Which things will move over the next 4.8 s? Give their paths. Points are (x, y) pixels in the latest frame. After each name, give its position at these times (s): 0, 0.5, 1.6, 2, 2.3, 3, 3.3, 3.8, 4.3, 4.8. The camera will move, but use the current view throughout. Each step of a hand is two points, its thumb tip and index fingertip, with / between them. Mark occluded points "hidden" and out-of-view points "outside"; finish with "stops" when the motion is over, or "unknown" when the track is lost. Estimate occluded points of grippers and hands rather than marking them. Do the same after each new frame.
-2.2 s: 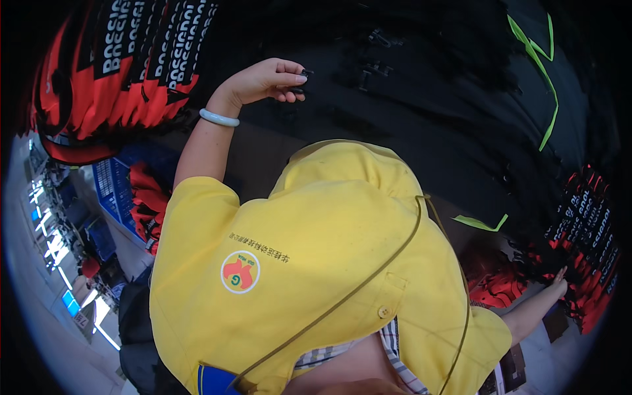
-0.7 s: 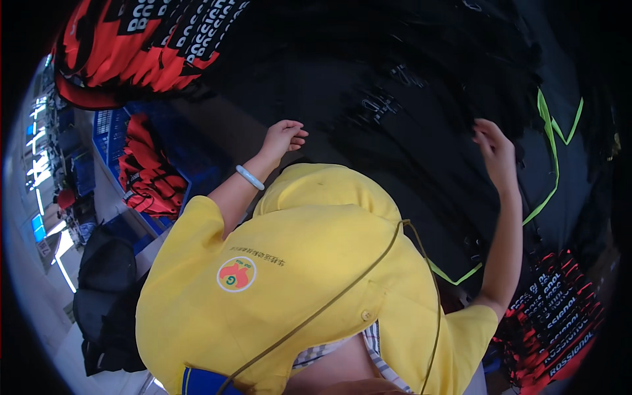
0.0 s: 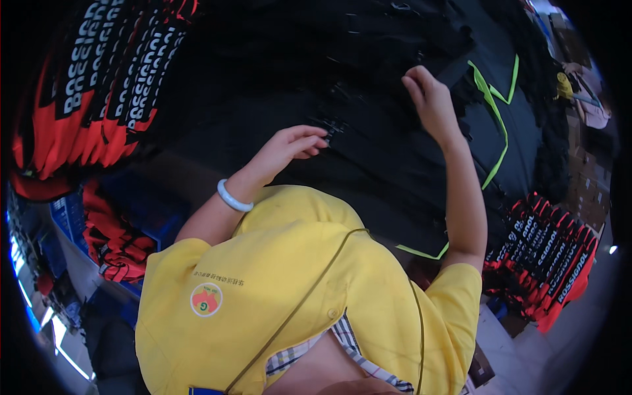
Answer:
black webbing strap with clips: (405, 83) (351, 149) (353, 184) (352, 199) (370, 190) hidden hidden hidden hidden hidden
black webbing strap with clips: hidden hidden hidden hidden hidden hidden hidden (438, 56) (368, 150) (367, 169)
left hand: (315, 137)/(323, 132) (306, 113)/(309, 112) (210, 120)/(232, 101) (141, 97)/(148, 96) (148, 78)/(159, 75) (312, 146)/(311, 145) (298, 150)/(299, 151) (329, 134)/(342, 136) (329, 100)/(353, 99) (332, 143)/(354, 135)
right hand: (405, 81)/(408, 79) (399, 189)/(396, 165) (469, 250)/(477, 239) (456, 243)/(458, 229) (468, 241)/(464, 239) (506, 208)/(513, 211) (448, 85)/(448, 79) (448, 68)/(455, 59) (395, 213)/(413, 188) (391, 181)/(399, 175)

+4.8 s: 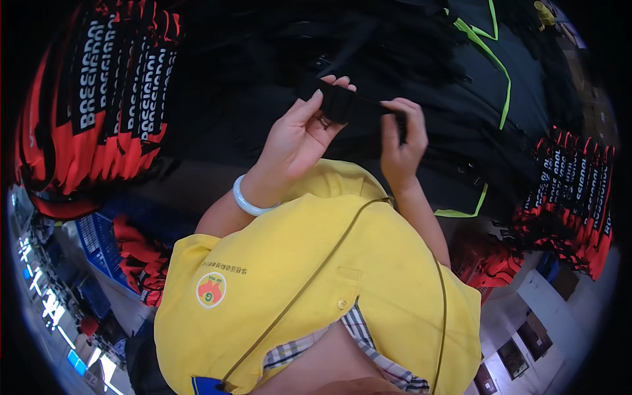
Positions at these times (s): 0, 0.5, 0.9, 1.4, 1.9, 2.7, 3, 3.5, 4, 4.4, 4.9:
black webbing strap with clips: (355, 106) (374, 137) (379, 152) (366, 170) (374, 168) hidden hidden hidden hidden hidden hidden
black webbing strap with clips: hidden hidden hidden hidden hidden hidden outside (349, 40) (364, 108) (340, 143) (355, 146)
left hand: (312, 88)/(332, 77) (244, 85)/(258, 108) (239, 101)/(242, 99) (238, 110)/(241, 93) (234, 115)/(241, 110) (281, 120)/(271, 117) (297, 119)/(296, 113) (293, 40)/(325, 48) (223, 73)/(229, 89) (220, 79)/(223, 98) (204, 111)/(210, 113)
right hand: (386, 114)/(391, 106) (507, 159)/(505, 148) (545, 210)/(537, 223) (526, 242)/(523, 242) (524, 237)/(520, 231) (516, 94)/(515, 91) outside (382, 40)/(381, 30) (489, 138)/(485, 129) (445, 120)/(434, 134) (473, 118)/(460, 130)

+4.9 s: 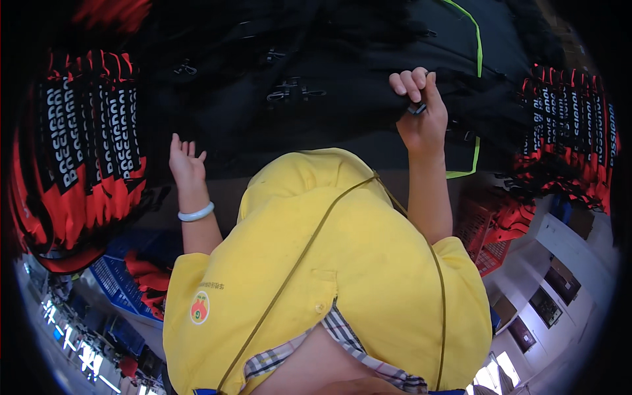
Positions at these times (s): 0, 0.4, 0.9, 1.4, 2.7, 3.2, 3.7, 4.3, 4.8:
black webbing strap with clips: (316, 133) (347, 122) (309, 100) (323, 114) (342, 129) (361, 123) (321, 135) (301, 133) (320, 122)
left hand: (173, 137)/(181, 137) (339, 140)/(333, 130) (288, 95)/(294, 93) (325, 127)/(333, 90) (257, 160)/(257, 149) (177, 135)/(178, 118) (154, 145)/(148, 131) (158, 161)/(143, 146) (188, 173)/(168, 156)
right hand: (436, 71)/(424, 88) (389, 83)/(366, 105) (335, 78)/(317, 88) (347, 80)/(329, 88) (437, 88)/(423, 93) (532, 131)/(527, 140) (519, 142)/(514, 152) (541, 112)/(535, 120) (546, 49)/(542, 58)

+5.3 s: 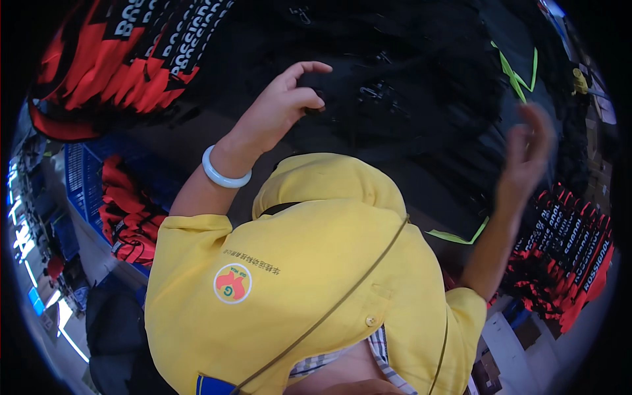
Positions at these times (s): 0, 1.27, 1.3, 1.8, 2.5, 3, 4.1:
black webbing strap with clips: (370, 133) (404, 167) (403, 167) (404, 166) (409, 168) (409, 170) (382, 147)
black thread snips: hidden (421, 189) (421, 188) (421, 186) (424, 188) (424, 187) (437, 180)
left hand: (318, 89)/(330, 70) (388, 182)/(411, 147) (389, 182)/(411, 148) (391, 183)/(412, 150) (396, 182)/(414, 150) (397, 182)/(413, 150) (307, 117)/(325, 96)
right hand: (512, 137)/(523, 119) (411, 189)/(426, 187) (411, 187)/(426, 186) (413, 185)/(429, 183) (417, 187)/(426, 185) (418, 185)/(430, 183) (437, 166)/(433, 167)

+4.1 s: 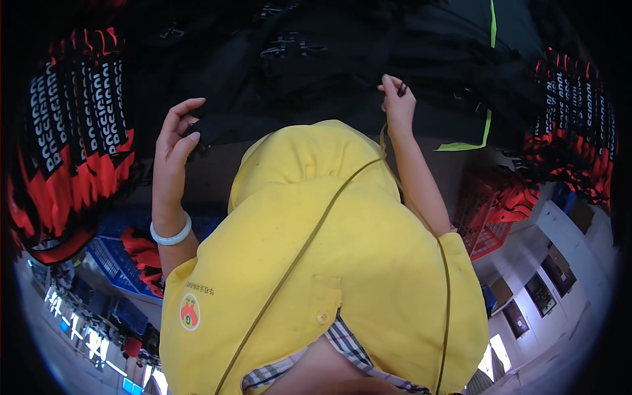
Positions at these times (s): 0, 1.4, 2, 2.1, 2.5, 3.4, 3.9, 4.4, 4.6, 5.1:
black webbing strap with clips: (286, 104) (323, 71) (330, 71) (333, 69) (337, 71) (337, 74) (337, 70) (337, 78) (335, 79) (341, 77)
black thread snips: (395, 91) (361, 84) (354, 88) (358, 91) (363, 93) (366, 86) (357, 89) (360, 97) (371, 94) (367, 93)
left hand: (194, 137)/(200, 104) (322, 79)/(323, 76) (328, 86)/(330, 83) (329, 89)/(332, 86) (334, 95)/(336, 92) (333, 93)/(335, 90) (329, 93)/(333, 88) (330, 99)/(334, 94) (329, 98)/(333, 92) (333, 99)/(336, 97)
right hand: (384, 77)/(383, 80) (353, 79)/(363, 70) (347, 81)/(358, 72) (349, 85)/(360, 76) (355, 86)/(364, 79) (359, 82)/(366, 77) (347, 89)/(360, 78) (352, 93)/(361, 87) (362, 92)/(367, 85) (360, 91)/(369, 85)

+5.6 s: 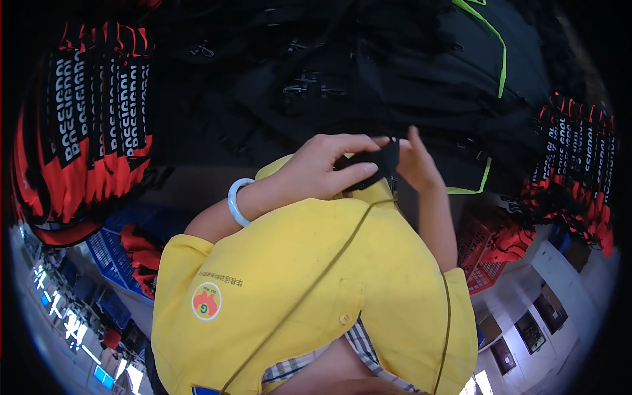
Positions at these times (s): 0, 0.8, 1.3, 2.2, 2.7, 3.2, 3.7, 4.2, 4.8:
black webbing strap with clips: (373, 153) (409, 134) (429, 127) hidden hidden hidden hidden hidden hidden
black webbing strap with clips: hidden hidden hidden (315, 52) (296, 102) (325, 104) (314, 122) (308, 131) (329, 135)
left hand: (371, 169)/(376, 158) (226, 108)/(234, 96) (312, 106)/(305, 110) (258, 83)/(292, 89) (168, 123)/(179, 116) (145, 150)/(157, 147) (129, 174)/(141, 161) (137, 166)/(148, 152) (159, 129)/(165, 125)
right hand: (413, 126)/(375, 137) (544, 175)/(538, 172) (554, 148)/(553, 152) (305, 61)/(294, 64) (438, 59)/(428, 41) (457, 84)/(443, 69) (456, 107)/(443, 91) (504, 147)/(504, 137) (539, 165)/(534, 156)

